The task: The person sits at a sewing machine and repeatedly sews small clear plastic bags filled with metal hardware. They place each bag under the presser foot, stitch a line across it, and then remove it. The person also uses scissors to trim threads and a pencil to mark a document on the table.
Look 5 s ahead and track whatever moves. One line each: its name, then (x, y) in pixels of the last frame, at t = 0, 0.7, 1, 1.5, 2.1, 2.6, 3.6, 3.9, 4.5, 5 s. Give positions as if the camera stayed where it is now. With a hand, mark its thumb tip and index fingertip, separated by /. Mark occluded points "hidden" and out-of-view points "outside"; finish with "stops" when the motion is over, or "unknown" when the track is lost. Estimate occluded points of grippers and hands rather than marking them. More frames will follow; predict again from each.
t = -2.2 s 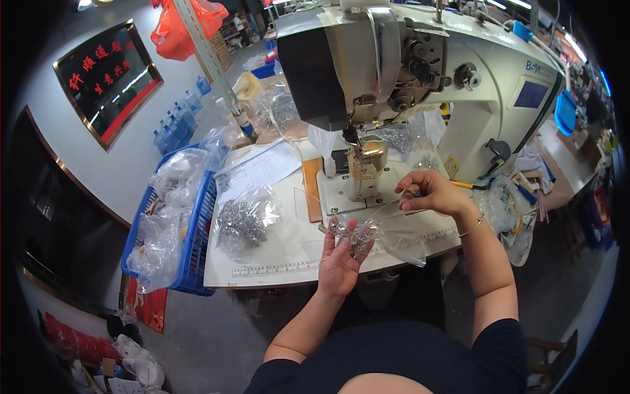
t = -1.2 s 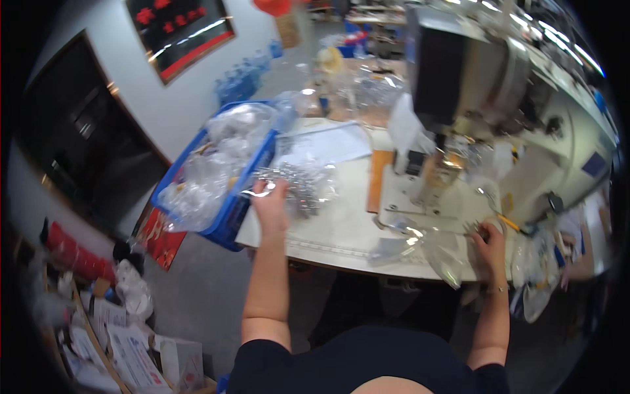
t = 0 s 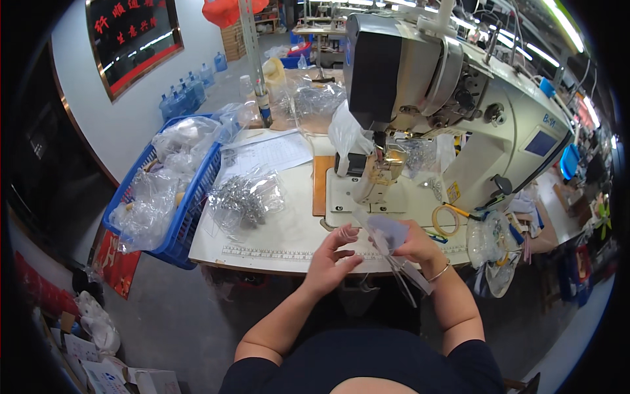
clear plastic strap piece: (394, 246) (371, 256) (361, 248) (357, 248) (360, 247) (367, 245) (373, 243) (395, 238) (405, 242) (405, 242)
silver rhinestone bow: (431, 185) (431, 185) (431, 185) (431, 185) (431, 185) (431, 185) (431, 185) (431, 185) (431, 184) (420, 200)
left hand: (358, 256)/(350, 226) (357, 259)/(363, 240) (288, 207)/(289, 197) (217, 190)/(213, 185) (253, 195)/(246, 185) (253, 197)/(243, 179) (357, 237)/(365, 219) (373, 243)/(378, 224) (361, 220)/(362, 216) (366, 232)/(369, 214)
right hand: (388, 252)/(375, 231) (390, 256)/(382, 232) (384, 247)/(377, 225) (383, 250)/(377, 228) (382, 252)/(377, 228) (382, 252)/(382, 231) (379, 250)/(383, 235) (381, 258)/(395, 228) (431, 196)/(433, 186) (424, 208)/(420, 202)

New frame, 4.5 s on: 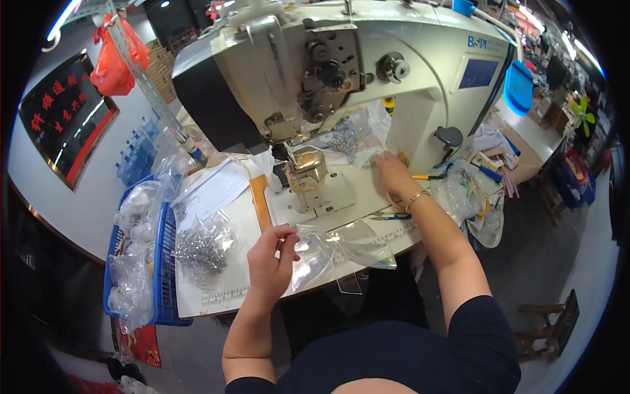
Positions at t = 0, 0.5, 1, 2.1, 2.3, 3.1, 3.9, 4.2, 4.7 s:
silver rhinestone bow: (373, 160) (361, 185) (328, 247) (328, 248) (327, 248) (328, 247) (321, 250) stops
left hand: (295, 239)/(294, 235) (297, 254)/(293, 236) (320, 253)/(318, 247) (321, 250)/(318, 250) (322, 250)/(318, 251) (322, 254)/(320, 242) (319, 260)/(321, 253) (317, 256)/(318, 250) (316, 259)/(313, 254)
right hand: (379, 171)/(377, 160) (370, 192)/(363, 187) (335, 250)/(330, 247) (337, 249)/(332, 250) (337, 250)/(332, 251) (334, 244)/(335, 247) (326, 261)/(330, 259) (328, 260)/(332, 260) (323, 256)/(328, 262)

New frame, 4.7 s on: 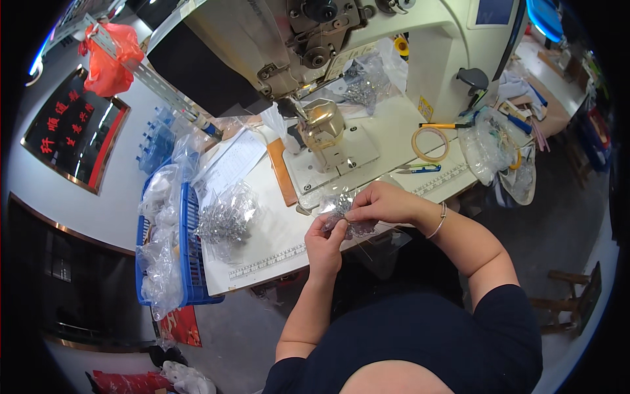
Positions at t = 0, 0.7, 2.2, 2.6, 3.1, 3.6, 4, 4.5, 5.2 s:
silver rhinestone bow: (345, 210) (353, 225) (359, 229) (357, 229) (347, 198) (317, 155) (310, 131) stops
clear plastic strap piece: (343, 202) (345, 214) (350, 210) (345, 210) (356, 233) (312, 161) (293, 130) stops
left hand: (343, 220)/(339, 215) (347, 226)/(348, 214) (359, 227)/(357, 222) (362, 228)/(362, 225) (343, 210)/(349, 184) (314, 171)/(322, 149) (298, 132)/(304, 130) (298, 125)/(302, 125) (295, 127)/(302, 118)
right hand: (350, 217)/(356, 222) (365, 201)/(349, 192) (372, 230)/(370, 202) (367, 227)/(366, 216) (359, 184)/(364, 184) (332, 144)/(339, 144) (320, 117)/(331, 120) (322, 114)/(331, 118) (322, 113)/(325, 116)

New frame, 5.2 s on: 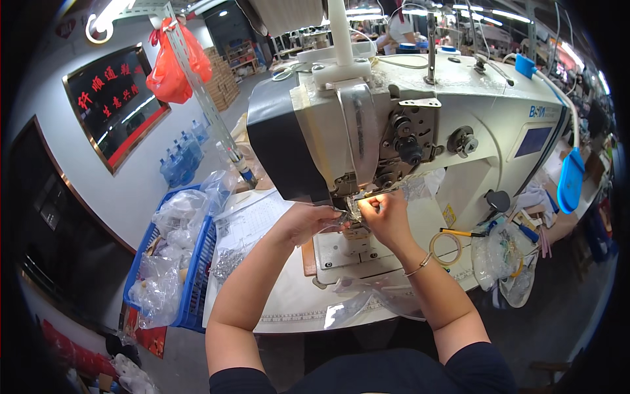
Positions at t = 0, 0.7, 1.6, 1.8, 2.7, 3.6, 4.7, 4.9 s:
blue and green thread snips: hidden hidden (432, 262) (398, 287) (364, 295) (407, 288) (400, 291) (380, 296)
silver rhinestone bow: (348, 217) (348, 217) (349, 292) (348, 292) (345, 298) (351, 296) (351, 307) (359, 299)
clear plastic strap piece: (333, 216) (333, 217) (357, 286) (358, 294) (352, 304) (351, 310) (348, 322) (355, 313)
left hand: (338, 213)/(344, 205) (337, 212)/(344, 205) (348, 301)/(350, 284) (345, 302)/(346, 285) (344, 308)/(346, 288) (344, 310)/(347, 298) (352, 315)/(356, 296) (355, 311)/(363, 277)
right hand: (363, 205)/(365, 208) (362, 205)/(365, 205) (440, 271)/(438, 263) (399, 294)/(397, 276) (372, 301)/(372, 288) (404, 296)/(409, 281) (376, 315)/(386, 279) (363, 313)/(364, 288)

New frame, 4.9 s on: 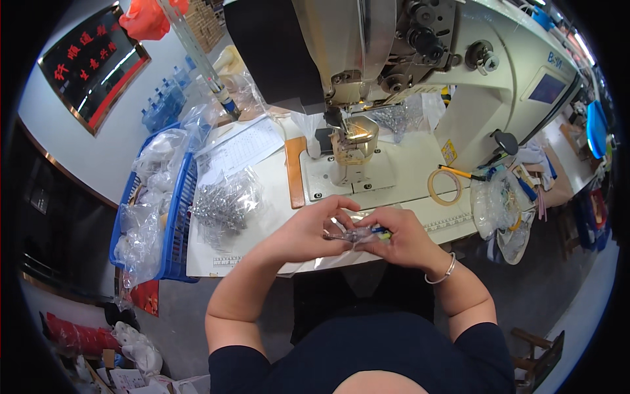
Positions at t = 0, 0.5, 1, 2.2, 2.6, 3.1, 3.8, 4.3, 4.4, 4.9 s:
blue and green thread snips: (378, 231) (386, 211) (350, 250) (384, 214) (385, 210) (396, 201) (351, 205) (351, 202) (350, 204) (356, 203)
silver rhinestone bow: (353, 235) (356, 213) (334, 215) (330, 219) (329, 219) (334, 221) (351, 236) (352, 235) (350, 237) (343, 235)
clear plastic strap piece: (348, 251) (352, 248) (334, 226) (351, 206) (351, 205) (326, 210) (341, 221) (339, 222) (338, 222) (347, 229)
left hand: (348, 250)/(356, 210) (351, 225)/(358, 207) (318, 244)/(331, 203) (321, 228)/(315, 204) (302, 228)/(317, 203) (331, 232)/(323, 206) (340, 235)/(346, 214) (332, 233)/(345, 215) (340, 237)/(343, 216) (339, 236)/(336, 220)
right hand: (357, 252)/(359, 222) (361, 223)/(364, 223) (359, 245)/(353, 228) (367, 208)/(366, 203) (368, 206)/(367, 200) (383, 196)/(379, 184) (338, 220)/(345, 209) (338, 218)/(345, 210) (338, 216)/(343, 211) (340, 224)/(346, 185)

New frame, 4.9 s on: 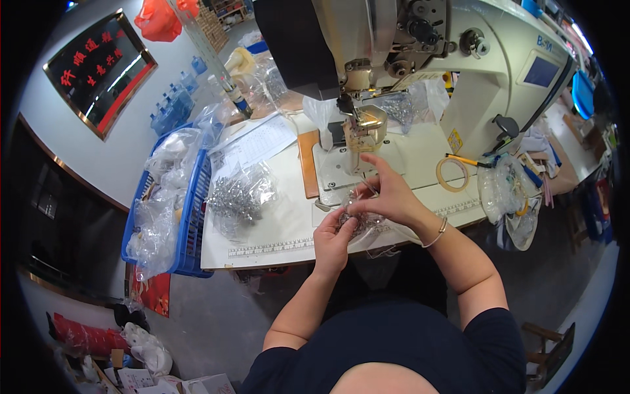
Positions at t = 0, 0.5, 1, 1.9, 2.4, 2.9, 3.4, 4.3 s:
blue and green thread snips: (370, 187) (372, 193) (382, 213) (385, 217) (388, 220) (396, 200) (396, 162) (388, 114)
silver rhinestone bow: (358, 220) (355, 215) (361, 232) (362, 234) (364, 250) (368, 227) (359, 185) (353, 126)
clear plastic strap piece: (361, 214) (360, 201) (346, 271) (342, 266) (341, 277) (379, 245) (355, 178) (337, 122)
left hand: (353, 221)/(351, 207) (353, 226)/(353, 214) (354, 235)/(358, 215) (355, 233)/(364, 211) (360, 239)/(375, 220) (370, 227)/(365, 185) (360, 186)/(355, 173) (342, 123)/(337, 122)
right hand: (355, 207)/(360, 171) (370, 210)/(360, 183) (367, 239)/(354, 224) (372, 235)/(370, 219) (376, 245)/(382, 232) (379, 223)/(388, 213) (372, 175)/(381, 170) (364, 114)/(368, 115)

